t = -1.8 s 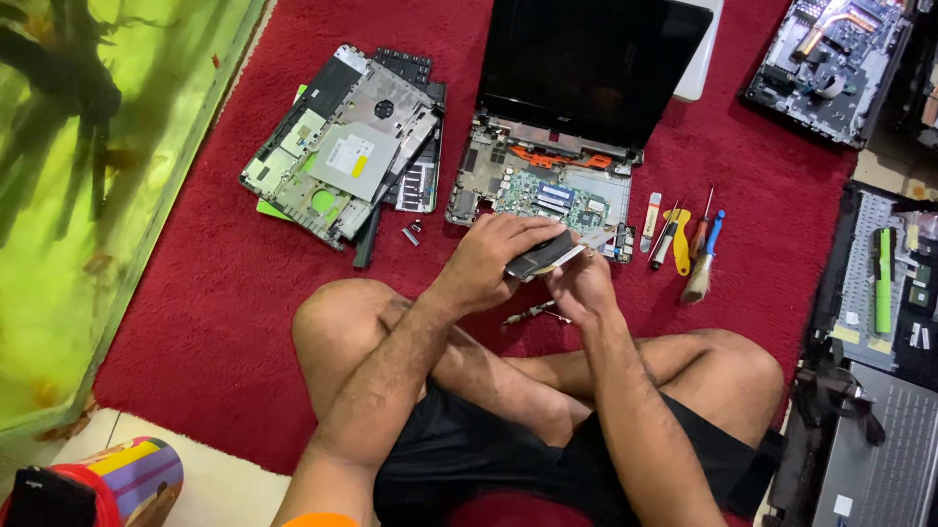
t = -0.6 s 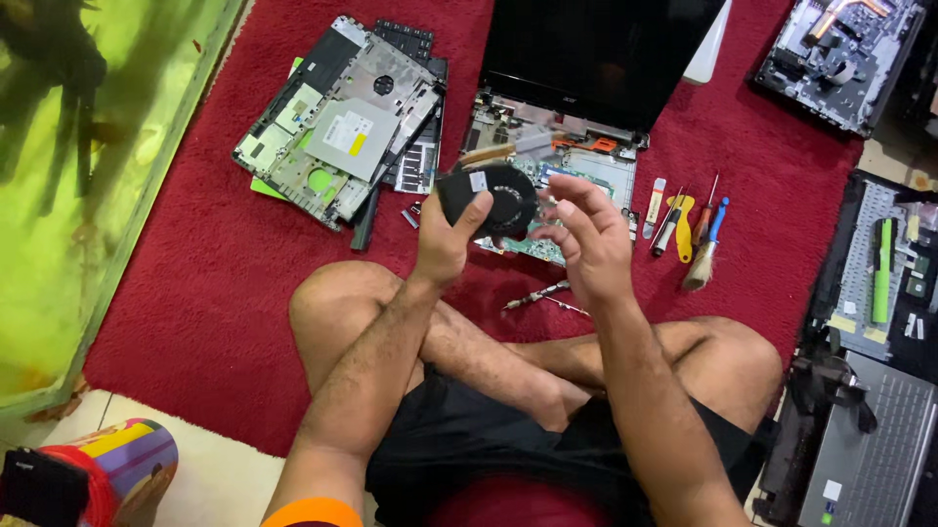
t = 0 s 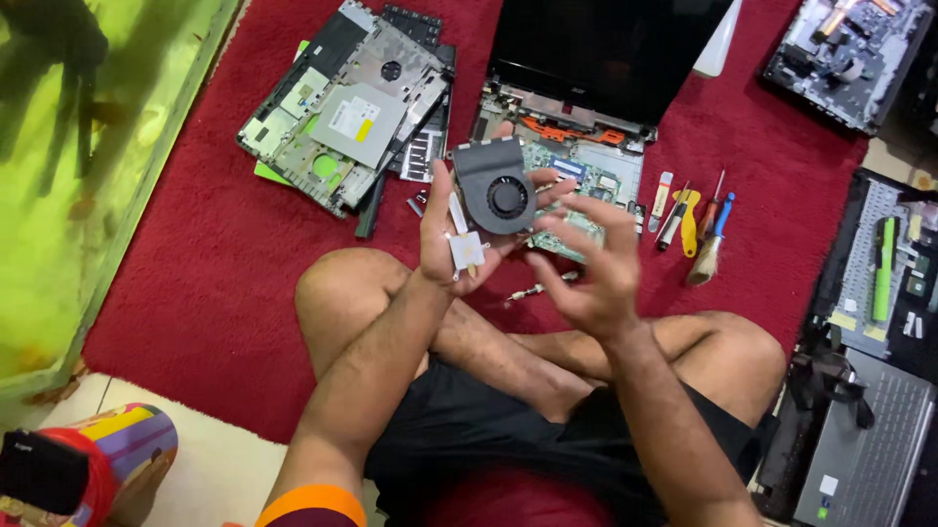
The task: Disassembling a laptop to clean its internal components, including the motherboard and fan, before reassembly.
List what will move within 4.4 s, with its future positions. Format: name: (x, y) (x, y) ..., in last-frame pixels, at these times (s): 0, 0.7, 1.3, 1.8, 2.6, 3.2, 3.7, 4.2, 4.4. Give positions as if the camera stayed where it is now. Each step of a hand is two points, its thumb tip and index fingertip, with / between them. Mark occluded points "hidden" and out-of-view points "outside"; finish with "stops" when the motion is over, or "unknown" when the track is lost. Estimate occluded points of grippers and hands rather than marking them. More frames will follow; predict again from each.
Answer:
black cooling fan with heatsink: (492, 187) (474, 175) (442, 146) (531, 198) (524, 195) (517, 192) (513, 192) (510, 196) (519, 194)
blue-handled paintbrush: (711, 243) (711, 243) (737, 233) (784, 217) (642, 190) (635, 155) (621, 159) (570, 182) (594, 184)
left hand: (434, 163)/(499, 136) (413, 153)/(485, 122) (381, 139)/(454, 104) (483, 161)/(550, 146) (477, 171)/(531, 171) (476, 167)/(531, 156) (468, 167)/(523, 166) (470, 171)/(517, 173) (478, 173)/(526, 174)
right hand: (524, 250)/(536, 225) (695, 237)/(697, 224) (694, 249)/(717, 230) (678, 213)/(705, 198) (570, 198)/(586, 179) (604, 160)/(603, 149) (569, 184)/(566, 175) (539, 206)/(530, 182) (557, 195)/(555, 169)

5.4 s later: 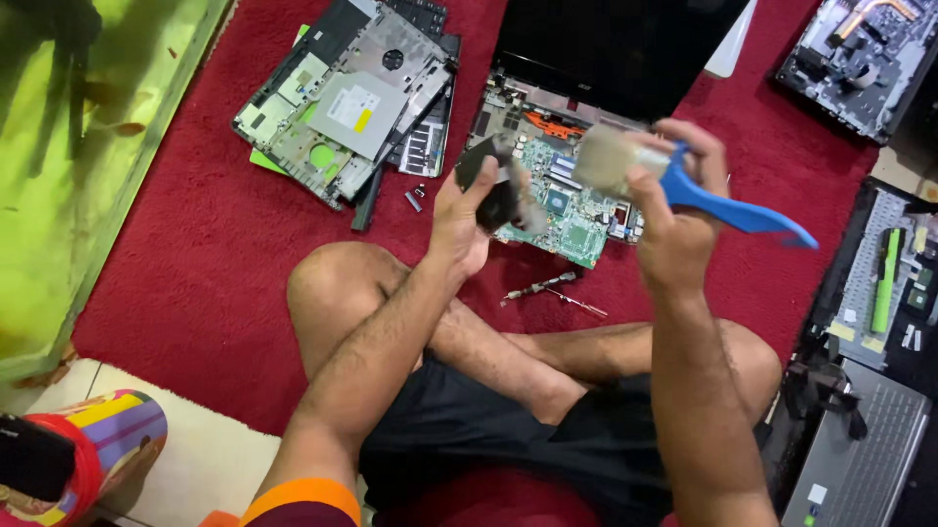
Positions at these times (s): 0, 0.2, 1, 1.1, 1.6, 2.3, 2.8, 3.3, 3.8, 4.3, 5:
black cooling fan with heatsink: (492, 184) (507, 186) (506, 214) (515, 197) (378, 100) (342, 119) (350, 124) (359, 124) stops
blue-handled paintbrush: (686, 187) (636, 212) (553, 200) (601, 166) (642, 220) (632, 251) (605, 264) (622, 267) (649, 280) (606, 196) (554, 258)
green laptop motherboard: (560, 205) (560, 205) (560, 205) (560, 205) (560, 205) (607, 191) (585, 203) (607, 190) (551, 216) (545, 250) (522, 234)
left hand: (484, 158)/(493, 160) (499, 173)/(502, 168) (448, 167)/(518, 162) (467, 169)/(522, 151) (387, 97)/(379, 88) (334, 111)/(320, 103) (348, 123)/(328, 126) (436, 110)/(445, 121) (424, 179)/(487, 170) (447, 211)/(495, 193) (445, 214)/(498, 211)
right hand: (630, 167)/(649, 136) (587, 182)/(619, 146) (514, 192)/(512, 162) (573, 154)/(573, 126) (602, 211)/(635, 188) (601, 251)/(618, 258) (587, 255)/(591, 257) (601, 250)/(607, 247) (640, 248)/(631, 240) (583, 199)/(592, 158) (531, 260)/(506, 237)

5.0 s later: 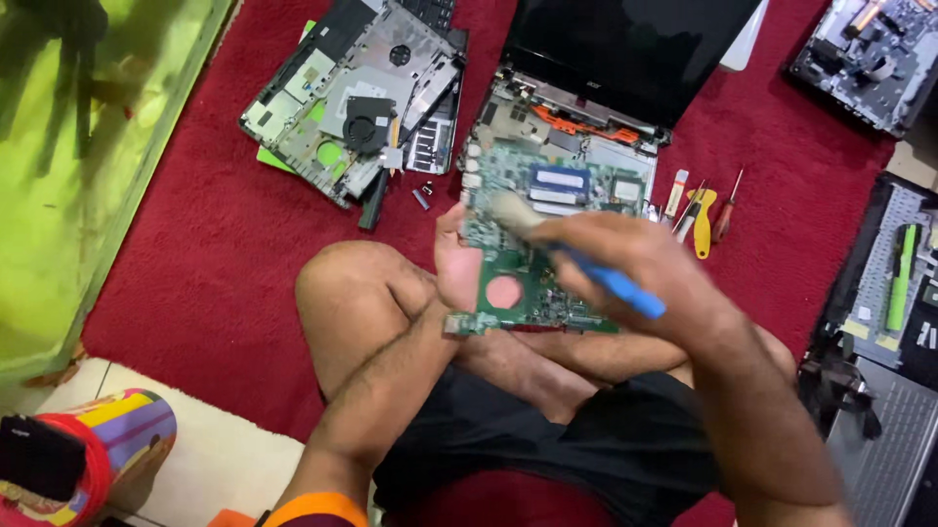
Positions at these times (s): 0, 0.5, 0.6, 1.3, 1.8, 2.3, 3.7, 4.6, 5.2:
blue-handled paintbrush: (579, 258) (662, 249) (576, 351) (696, 273) (849, 199) (700, 285) (656, 256) (771, 215) (643, 213)
green laptop motherboard: (554, 234) (558, 234) (543, 228) (546, 220) (559, 231) (565, 235) (566, 234) (558, 230) (573, 255)
left hand: (462, 210)/(516, 207) (482, 213)/(524, 209) (443, 224)/(491, 193) (468, 201)/(504, 208) (459, 218)/(513, 216) (476, 227)/(522, 221) (483, 206)/(552, 214) (459, 199)/(533, 216) (498, 227)/(543, 234)
right hand: (555, 259)/(530, 236) (646, 231)/(646, 212) (532, 319)/(521, 304) (622, 260)/(628, 239) (780, 190)/(774, 167) (647, 268)/(630, 259) (629, 257)/(611, 226) (690, 227)/(701, 204) (588, 210)/(583, 188)

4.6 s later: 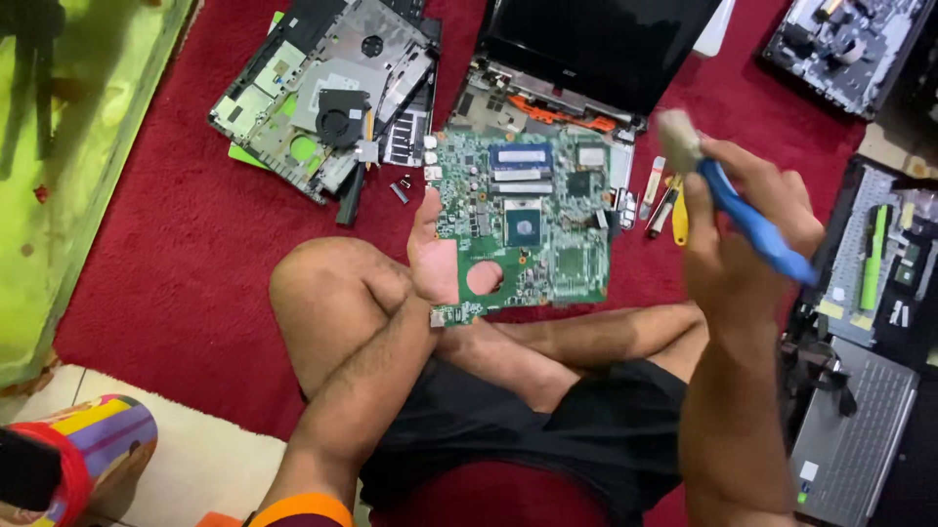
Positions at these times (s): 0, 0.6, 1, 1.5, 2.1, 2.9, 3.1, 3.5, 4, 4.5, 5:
blue-handled paintbrush: (728, 198) (600, 201) (553, 281) (645, 184) (680, 221) stops
green laptop motherboard: (519, 222) (533, 246) (524, 225) (522, 223) (354, 129) (519, 165) (528, 174) (531, 194) (533, 205) stops
silver metal screwdriver: hidden hidden hidden hidden (533, 273) (533, 273) (515, 283) (512, 294) (623, 213) (604, 216) (613, 212)
left hand: (428, 197)/(503, 210) (470, 222)/(515, 227) (430, 201)/(481, 197) (436, 190)/(516, 196) (251, 146)/(282, 105) (464, 135)/(495, 149) (480, 147)/(502, 157) (492, 177)/(485, 175) (492, 210)/(470, 179) (488, 216)/(471, 177) (368, 130)/(374, 105)
right hand: (654, 213)/(664, 189) (550, 201)/(544, 180) (507, 292)/(493, 276) (609, 185)/(614, 165) (670, 217)/(682, 215) (549, 273)/(539, 257) (535, 283)/(529, 267) (535, 303)/(526, 280) (603, 210)/(601, 221) (584, 218)/(593, 204) (588, 217)/(592, 207)

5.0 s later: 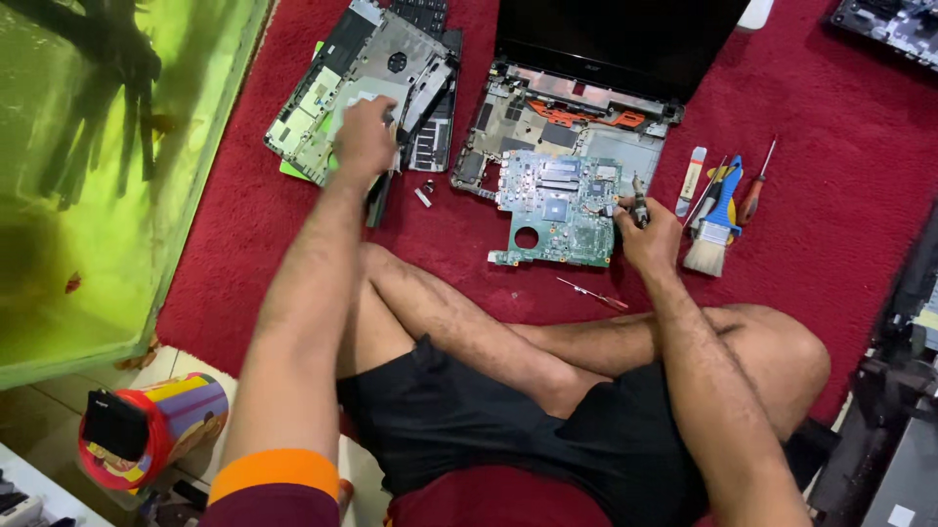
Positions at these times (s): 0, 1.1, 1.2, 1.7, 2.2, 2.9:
black cooling fan with heatsink: (375, 126) (467, 153) (498, 187) (512, 203) (505, 185) (523, 217)
silver metal screwdriver: (639, 206) (637, 199) (637, 200) (625, 202) (615, 194) (592, 192)
left hand: (394, 138)/(399, 114) (495, 172)/(462, 130) (527, 196)/(489, 162) (520, 197)/(494, 180) (506, 179)/(487, 163) (530, 249)/(514, 189)
right hand: (617, 213)/(621, 202) (616, 208)/(619, 198) (615, 208)/(620, 199) (606, 212)/(613, 199) (603, 202)/(597, 196) (575, 212)/(579, 198)

